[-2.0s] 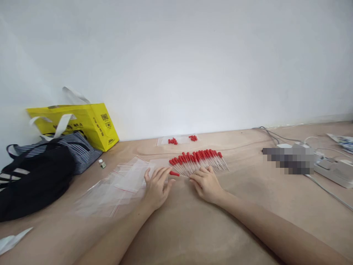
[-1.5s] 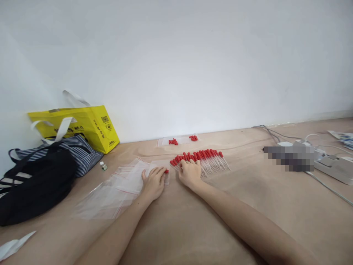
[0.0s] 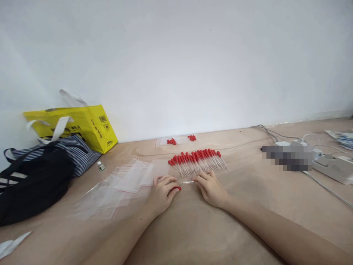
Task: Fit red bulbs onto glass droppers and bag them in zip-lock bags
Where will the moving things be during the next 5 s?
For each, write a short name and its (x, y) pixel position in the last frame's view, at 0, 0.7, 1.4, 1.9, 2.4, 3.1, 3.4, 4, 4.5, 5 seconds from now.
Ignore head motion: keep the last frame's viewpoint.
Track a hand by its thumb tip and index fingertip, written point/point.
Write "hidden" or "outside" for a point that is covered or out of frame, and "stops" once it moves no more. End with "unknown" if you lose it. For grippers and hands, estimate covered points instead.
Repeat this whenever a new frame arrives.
glass dropper tube: (190, 183) (186, 185) (184, 185) (187, 190) (186, 191) (186, 186) (187, 189) (198, 167) hidden hidden
left hand: (177, 188)/(180, 189) (175, 184)/(180, 184) (175, 183)/(177, 184) (179, 189)/(180, 194) (179, 190)/(181, 194) (179, 188)/(180, 190) (179, 190)/(181, 192) (165, 181)/(165, 172) (159, 186)/(159, 181) (151, 180)/(156, 183)
right hand: (199, 183)/(192, 183) (191, 187)/(186, 186) (190, 189)/(185, 188) (195, 191)/(189, 192) (188, 191)/(185, 193) (191, 186)/(189, 187) (192, 187)/(189, 190) (201, 167)/(198, 164) (206, 157)/(205, 157) (204, 160)/(204, 161)

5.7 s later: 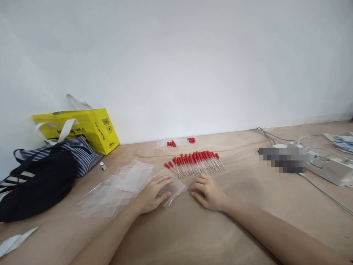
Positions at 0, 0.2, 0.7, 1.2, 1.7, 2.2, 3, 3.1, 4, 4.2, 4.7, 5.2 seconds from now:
clear zip-lock bag: (169, 187) (168, 188) (170, 197) (176, 198) (177, 198) stops
glass dropper with red bulb: hidden hidden hidden hidden hidden (179, 164) (206, 172) (203, 174) (183, 190) (178, 192) stops
left hand: (170, 192)/(175, 184) (172, 199)/(175, 186) (181, 213)/(183, 189) (185, 221)/(180, 185) (182, 212)/(180, 186) (179, 212)/(178, 187) (178, 210)/(178, 185) (178, 211)/(177, 186) (177, 210)/(177, 184) (177, 210)/(178, 184) (173, 208)/(175, 184) (159, 209)/(164, 191)
right hand: (193, 194)/(191, 193) (189, 204)/(184, 199) (191, 216)/(183, 203) (200, 220)/(190, 210) (194, 183)/(193, 184) (173, 166)/(180, 167) (206, 172)/(212, 160) (205, 170)/(208, 164) (191, 197)/(191, 196) (192, 196)/(189, 194) (193, 192)/(191, 188) (173, 171)/(172, 169)

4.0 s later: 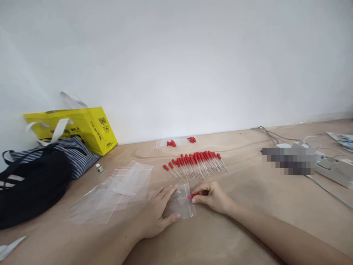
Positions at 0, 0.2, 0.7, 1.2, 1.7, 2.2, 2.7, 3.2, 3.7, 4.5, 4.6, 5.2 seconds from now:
glass dropper with red bulb: (170, 172) (170, 172) (170, 172) (170, 171) (192, 161) (206, 177) (187, 190) (178, 197) stops
glass dropper with red bulb: (175, 170) (175, 170) (175, 170) (175, 170) (175, 170) (175, 170) (175, 170) (175, 170) (174, 170) (212, 178) (208, 181) (194, 197)
left hand: (178, 215)/(178, 186) (178, 215)/(178, 187) (174, 213)/(176, 187) (159, 214)/(164, 194) (162, 215)/(171, 197) (166, 216)/(175, 199) (166, 216)/(176, 198) (167, 215)/(175, 196) (165, 219)/(171, 195) (166, 218)/(172, 194) stops
right hand: (193, 201)/(193, 199) (194, 199)/(191, 198) (194, 195)/(192, 190) (174, 172)/(172, 171) (189, 168)/(188, 153) (209, 172)/(211, 168) (196, 189)/(198, 186) (198, 182)/(195, 185) (172, 170)/(176, 170) (210, 175)/(215, 164) (208, 176)/(212, 169) (202, 198)/(203, 193)

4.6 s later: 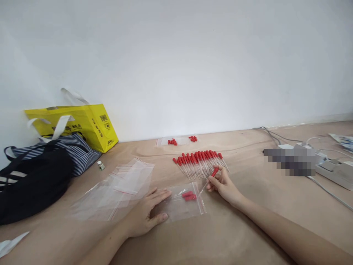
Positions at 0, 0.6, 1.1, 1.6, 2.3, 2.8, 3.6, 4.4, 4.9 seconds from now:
glass dropper with red bulb: (210, 180) (195, 196) (185, 202) stops
glass dropper with red bulb: hidden hidden hidden (182, 165) (182, 166) (214, 174) (213, 179) (197, 184) (183, 192)
right hand: (209, 175)/(213, 168) (203, 197)/(204, 192) (201, 193)/(202, 199) (181, 166)/(185, 167) (182, 165)/(186, 167) (209, 176)/(212, 160) (212, 176)/(219, 171) (202, 183)/(207, 180) (196, 188)/(194, 188)

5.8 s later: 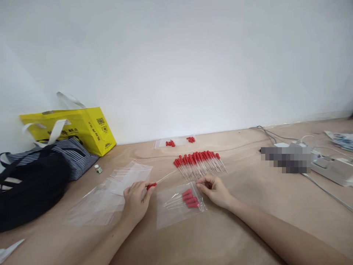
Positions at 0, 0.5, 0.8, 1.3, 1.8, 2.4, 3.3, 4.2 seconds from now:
glass dropper with red bulb: (158, 181) (182, 209) (187, 229) (187, 236) (209, 184) (190, 190) (186, 191) hidden
left hand: (155, 188)/(156, 188) (176, 206)/(178, 199) (176, 212)/(189, 206) (175, 211)/(181, 195) (168, 216)/(173, 196) (170, 216)/(174, 194) (171, 214)/(175, 193) (170, 216)/(175, 197)
right hand: (196, 185)/(195, 186) (197, 185)/(194, 188) (190, 228)/(177, 223) (190, 222)/(187, 226) (213, 182)/(210, 185) (204, 189)/(193, 188) (191, 188)/(196, 184) (198, 213)/(193, 196)

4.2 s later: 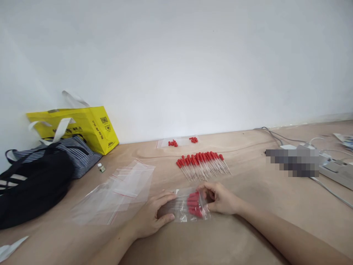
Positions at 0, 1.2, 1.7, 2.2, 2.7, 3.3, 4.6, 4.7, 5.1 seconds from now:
clear zip-lock bag: (186, 206) (177, 198) (176, 194) (174, 188) (175, 189) (176, 187) (173, 189) stops
left hand: (173, 217)/(177, 197) (179, 226)/(175, 211) (167, 219)/(174, 218) (165, 205)/(169, 205) (166, 204)/(167, 209) (182, 199)/(185, 201) (179, 203)/(181, 203) stops
right hand: (201, 215)/(196, 197) (192, 206)/(196, 206) (192, 211)/(188, 203) (191, 197)/(193, 198) (191, 198)/(196, 202) (190, 197)/(195, 202) (188, 201)/(190, 205) (188, 201)/(188, 205) (186, 199)/(186, 200)

